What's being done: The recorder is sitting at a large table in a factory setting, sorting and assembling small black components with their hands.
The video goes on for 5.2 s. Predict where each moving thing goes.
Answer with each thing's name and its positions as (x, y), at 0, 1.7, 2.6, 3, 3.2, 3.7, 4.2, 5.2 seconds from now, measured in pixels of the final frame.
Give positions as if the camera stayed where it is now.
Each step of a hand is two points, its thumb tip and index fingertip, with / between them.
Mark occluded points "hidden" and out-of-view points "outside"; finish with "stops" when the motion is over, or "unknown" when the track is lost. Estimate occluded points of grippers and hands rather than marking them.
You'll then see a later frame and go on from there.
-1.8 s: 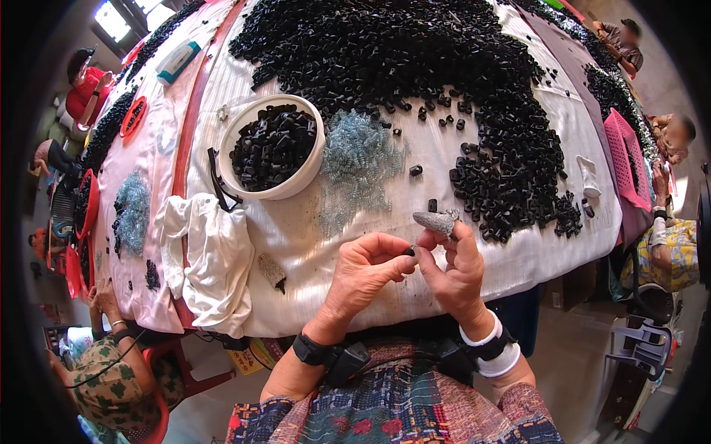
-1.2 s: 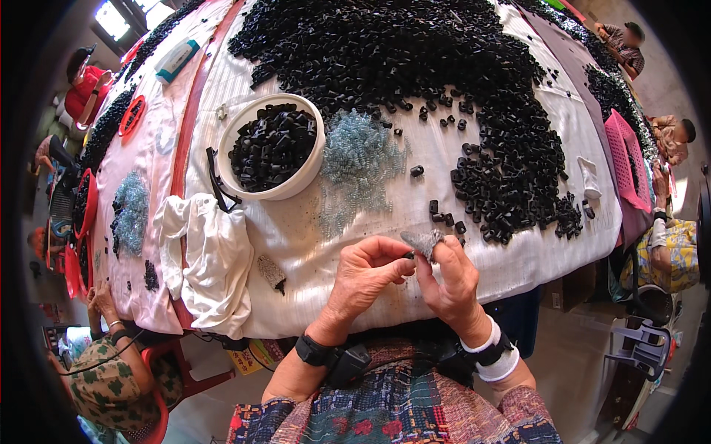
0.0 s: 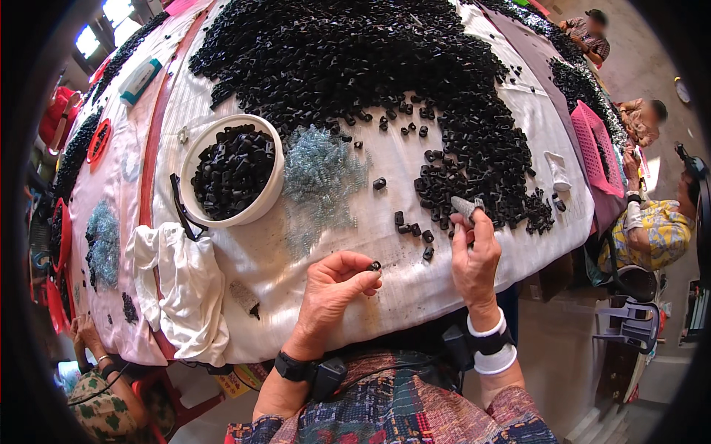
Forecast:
small black plastic housing: hidden (413, 250) hidden hidden hidden hidden (384, 277) (385, 275)
right hand: (457, 228)/(463, 209) (414, 251)/(424, 220) (388, 258)/(394, 226) (390, 263)/(395, 247) (391, 262)/(393, 245) (392, 265)/(389, 248) (373, 283)/(386, 252) (377, 277)/(390, 260)

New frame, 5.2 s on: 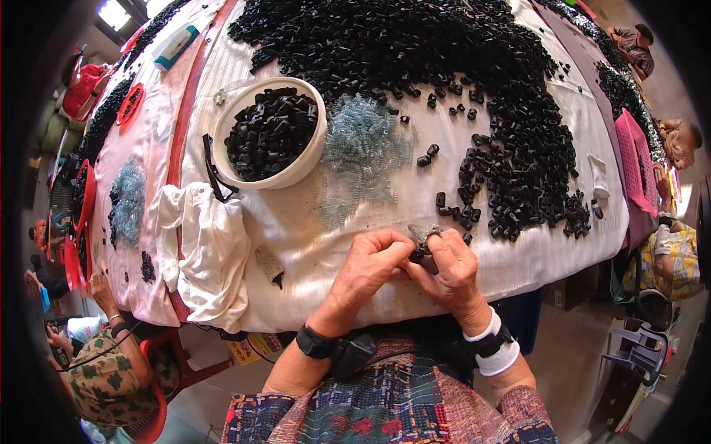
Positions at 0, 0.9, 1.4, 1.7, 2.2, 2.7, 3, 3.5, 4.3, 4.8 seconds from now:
small black plastic cap: hidden hidden hidden (458, 220) (403, 248) (405, 245) (405, 246) (406, 243) (416, 245) (416, 246)
left hand: (410, 243)/(414, 247) (416, 254)/(416, 258) (282, 149)/(290, 146) (279, 149)/(278, 144) (406, 255)/(406, 249) (404, 251)/(403, 244) (404, 252)/(402, 244) (404, 251)/(403, 240) (415, 253)/(414, 243) (414, 254)/(413, 241)
right hand: (410, 258)/(426, 241) (412, 261)/(423, 240) (456, 223)/(461, 197) (455, 230)/(466, 207) (412, 270)/(419, 241) (485, 210)/(491, 187) (449, 181)/(444, 158) (439, 206)/(438, 184) (434, 253)/(433, 228) (431, 246)/(434, 227)

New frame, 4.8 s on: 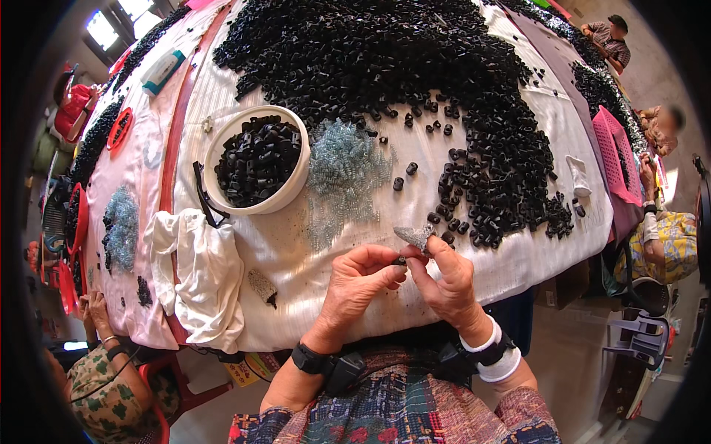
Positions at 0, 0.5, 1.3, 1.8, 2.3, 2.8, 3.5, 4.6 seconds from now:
right hand: (414, 260)/(416, 241) (412, 265)/(413, 248) (412, 270)/(409, 254) (429, 262)/(423, 247) (465, 207)/(459, 187) (439, 241)/(437, 225) (417, 259)/(414, 243) (413, 260)/(417, 249)

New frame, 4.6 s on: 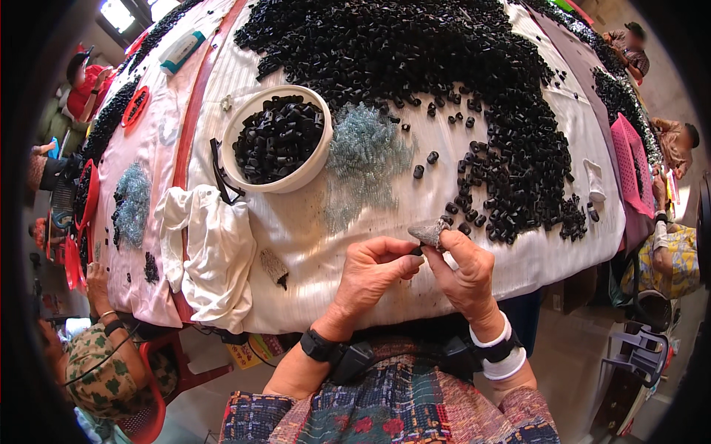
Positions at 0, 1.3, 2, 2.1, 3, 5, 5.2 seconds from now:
small black plastic cap: (417, 252) (422, 253) (419, 254) (418, 252) (416, 254) (415, 256) (391, 228)
small black plastic housing: hidden hidden hidden hidden (417, 264) (418, 259) (391, 228)
left hand: (415, 260)/(414, 248) (422, 264)/(419, 257) (417, 260)/(417, 255) (416, 256)/(417, 254) (412, 249)/(414, 248) (417, 257)/(416, 261) (384, 231)/(389, 233)
right hand: (429, 249)/(433, 238) (434, 251)/(434, 236) (431, 252)/(432, 237) (431, 252)/(431, 236) (408, 264)/(420, 239) (408, 268)/(422, 249) (429, 254)/(444, 227)

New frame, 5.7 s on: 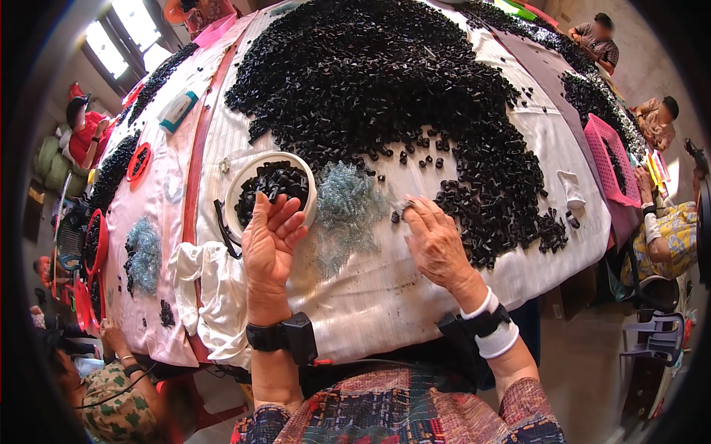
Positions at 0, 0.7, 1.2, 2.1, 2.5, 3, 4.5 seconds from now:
small black plastic cap: (396, 218) (418, 249) (426, 251) stops
left hand: (256, 197)/(280, 200) (377, 275)/(387, 271) (367, 275)/(379, 266) (378, 282)/(386, 276) (397, 283)/(398, 272) (396, 281)/(399, 280) (394, 278)/(393, 274)
right hand: (412, 235)/(405, 209) (432, 273)/(426, 243) (416, 285)/(408, 270) (420, 281)/(417, 262) (412, 283)/(418, 258) (409, 281)/(411, 249) (401, 271)/(402, 251)

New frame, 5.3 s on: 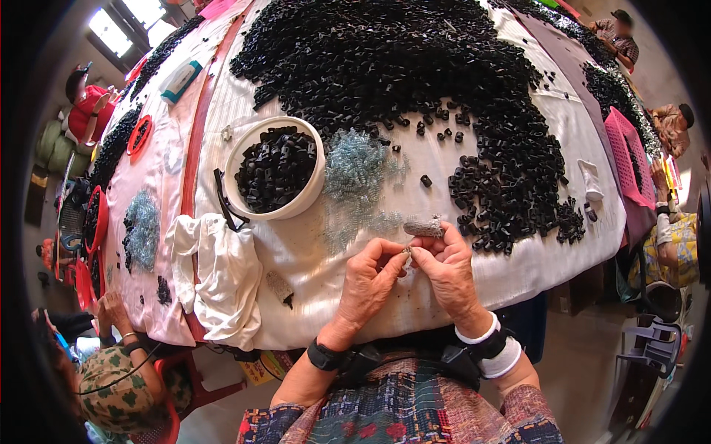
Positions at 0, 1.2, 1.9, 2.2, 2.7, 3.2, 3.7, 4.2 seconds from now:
small black plastic cap: hidden hidden (443, 233) (443, 233) (443, 233) (407, 271) (397, 257) (403, 262)
left hand: (405, 256)/(403, 252) (402, 247)/(396, 252) (390, 246)/(396, 263) (391, 251)/(393, 262) (397, 260)/(392, 261) (398, 266)/(402, 262) (396, 265)/(396, 257) (403, 269)/(402, 257)
right hand: (415, 250)/(419, 227) (414, 250)/(424, 230) (417, 253)/(416, 238) (464, 239)/(472, 219) (443, 243)/(448, 218) (409, 279)/(409, 259) (432, 253)/(432, 237) (420, 270)/(417, 251)

